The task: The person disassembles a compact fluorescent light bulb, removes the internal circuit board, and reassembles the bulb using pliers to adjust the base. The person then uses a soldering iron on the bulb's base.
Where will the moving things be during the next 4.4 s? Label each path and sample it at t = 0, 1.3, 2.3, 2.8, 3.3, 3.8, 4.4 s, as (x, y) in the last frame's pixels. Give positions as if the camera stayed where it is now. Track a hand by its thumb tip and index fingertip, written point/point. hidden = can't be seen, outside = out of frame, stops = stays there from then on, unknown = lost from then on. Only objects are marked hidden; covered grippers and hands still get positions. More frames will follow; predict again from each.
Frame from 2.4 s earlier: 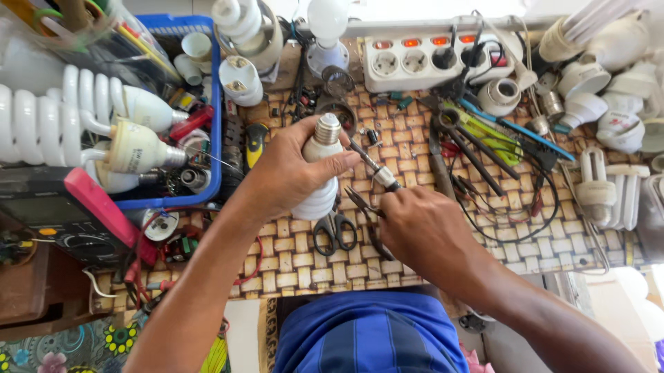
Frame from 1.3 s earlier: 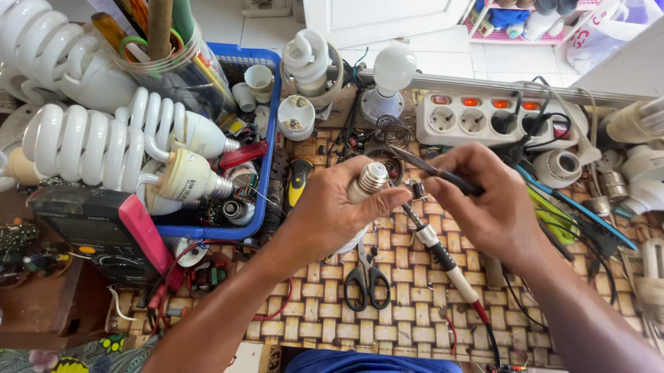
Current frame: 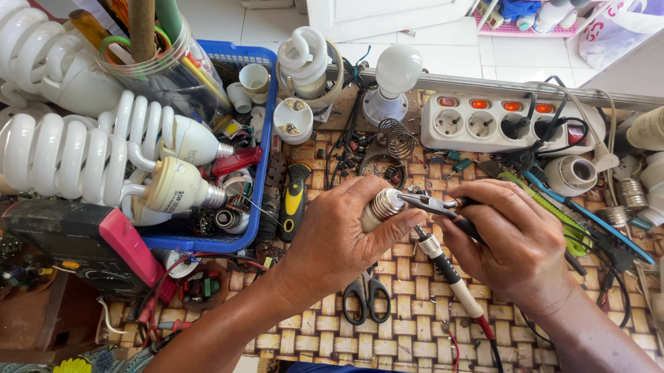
black-handled needle-nose pliers: (444, 210) (447, 224) (448, 224) (448, 225) (448, 225) (447, 227) (453, 235)
left hand: (418, 216)/(389, 209) (422, 230)/(388, 197) (420, 232)/(388, 200) (421, 229)/(388, 200) (420, 231)/(386, 200) (424, 234)/(385, 205) (422, 239)/(393, 205)
right hand: (444, 218)/(461, 222) (447, 233)/(462, 238) (445, 232)/(461, 238) (444, 232)/(460, 238) (442, 233)/(456, 236) (446, 236)/(462, 238) (445, 245)/(455, 258)

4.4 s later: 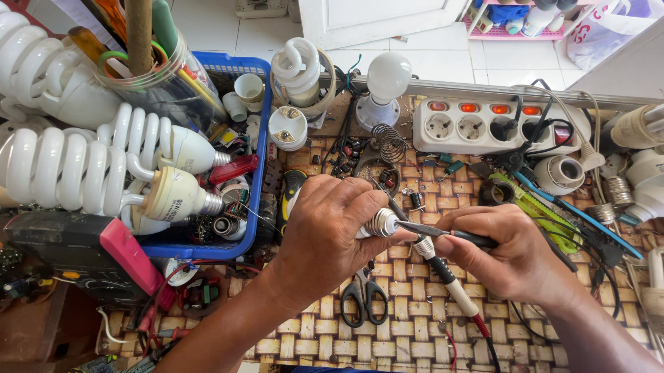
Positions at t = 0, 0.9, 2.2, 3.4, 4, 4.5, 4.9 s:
white spiral CFL bulb: (365, 223) (347, 212) (360, 218) (404, 231) (447, 211) (444, 213) (440, 214)
black-handled needle-nose pliers: (444, 234) (435, 240) (446, 218) (476, 232) stops
left hand: (414, 238)/(385, 206) (406, 229)/(383, 197) (406, 232)/(383, 209) (454, 236)/(424, 213) (494, 216)/(470, 203) (489, 220)/(458, 208) (484, 223)/(452, 210)
right hand: (436, 243)/(447, 257) (441, 240)/(438, 272) (465, 221)/(468, 261) (495, 210)/(497, 215) (501, 199)/(508, 177) (531, 176)/(535, 177) (515, 180)/(517, 182)

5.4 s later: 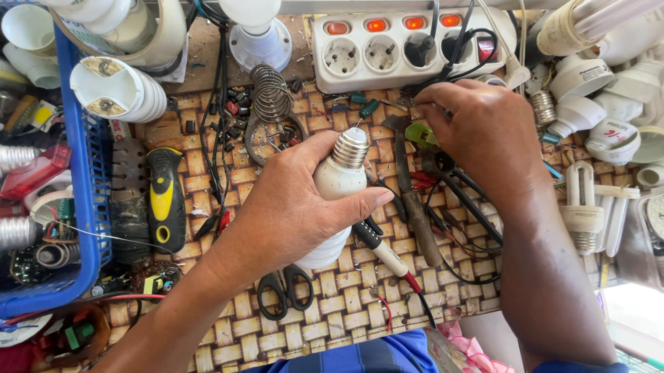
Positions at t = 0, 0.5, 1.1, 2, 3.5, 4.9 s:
white spiral CFL bulb: (335, 193) (334, 195) (335, 196) (338, 201) (340, 203) (349, 210)
left hand: (388, 196)/(349, 184) (387, 199)/(341, 189) (388, 198)/(347, 189) (391, 204)/(349, 192) (392, 209)/(352, 194) (401, 219)/(372, 193)
right hand: (417, 103)/(418, 101) (419, 105)/(414, 102) (421, 107)/(423, 106) (439, 95)/(429, 99) (449, 110)/(450, 106) (436, 121)/(441, 124)

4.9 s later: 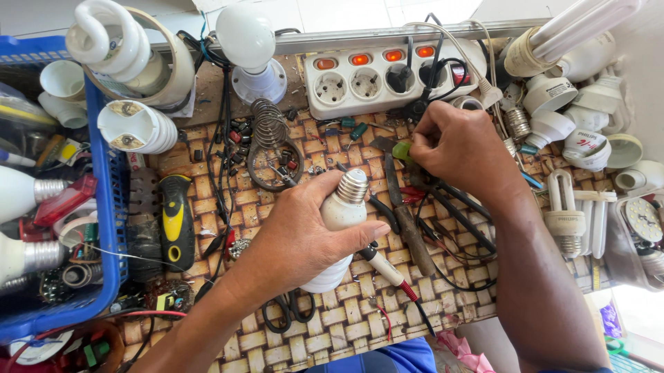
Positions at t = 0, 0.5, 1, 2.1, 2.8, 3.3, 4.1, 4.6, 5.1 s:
white spiral CFL bulb: (339, 223) (339, 223) (324, 217) (331, 223) (349, 275) (314, 301) (249, 303) (250, 292) (283, 287)
left hand: (385, 229)/(360, 206) (384, 229)/(364, 198) (371, 215)/(342, 203) (374, 230)/(352, 219) (383, 280)/(377, 253) (331, 306)/(333, 268) (304, 306)/(294, 276) (298, 290)/(288, 262) (309, 272)/(297, 253)
right hand: (417, 140)/(422, 142) (412, 142)/(413, 141) (373, 167)/(374, 161) (380, 161)/(375, 154) (406, 264)/(404, 266) (362, 300)/(360, 291) (319, 303)/(327, 301) (306, 294)/(316, 289) (370, 210)/(372, 201)

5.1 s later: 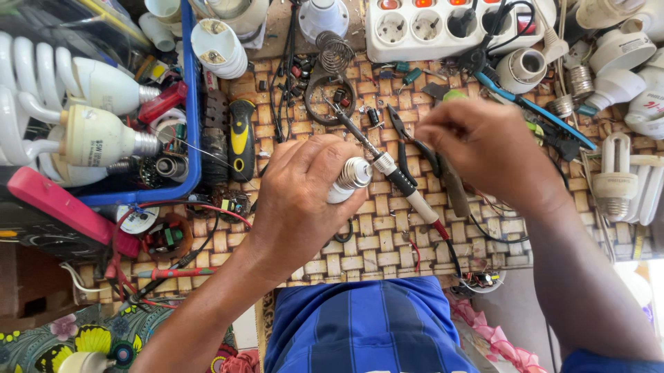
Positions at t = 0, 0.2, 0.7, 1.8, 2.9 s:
black-handled needle-nose pliers: (408, 145) (405, 138) (453, 123) (397, 169) (454, 148)
left hand: (362, 180)/(358, 151) (365, 176)/(358, 149) (373, 174)/(359, 150) (374, 173)/(355, 141) (363, 175)/(355, 151)
right hand: (422, 137)/(424, 129) (414, 149)/(420, 135) (453, 130)/(429, 119) (393, 191)/(392, 138) (446, 157)/(452, 104)

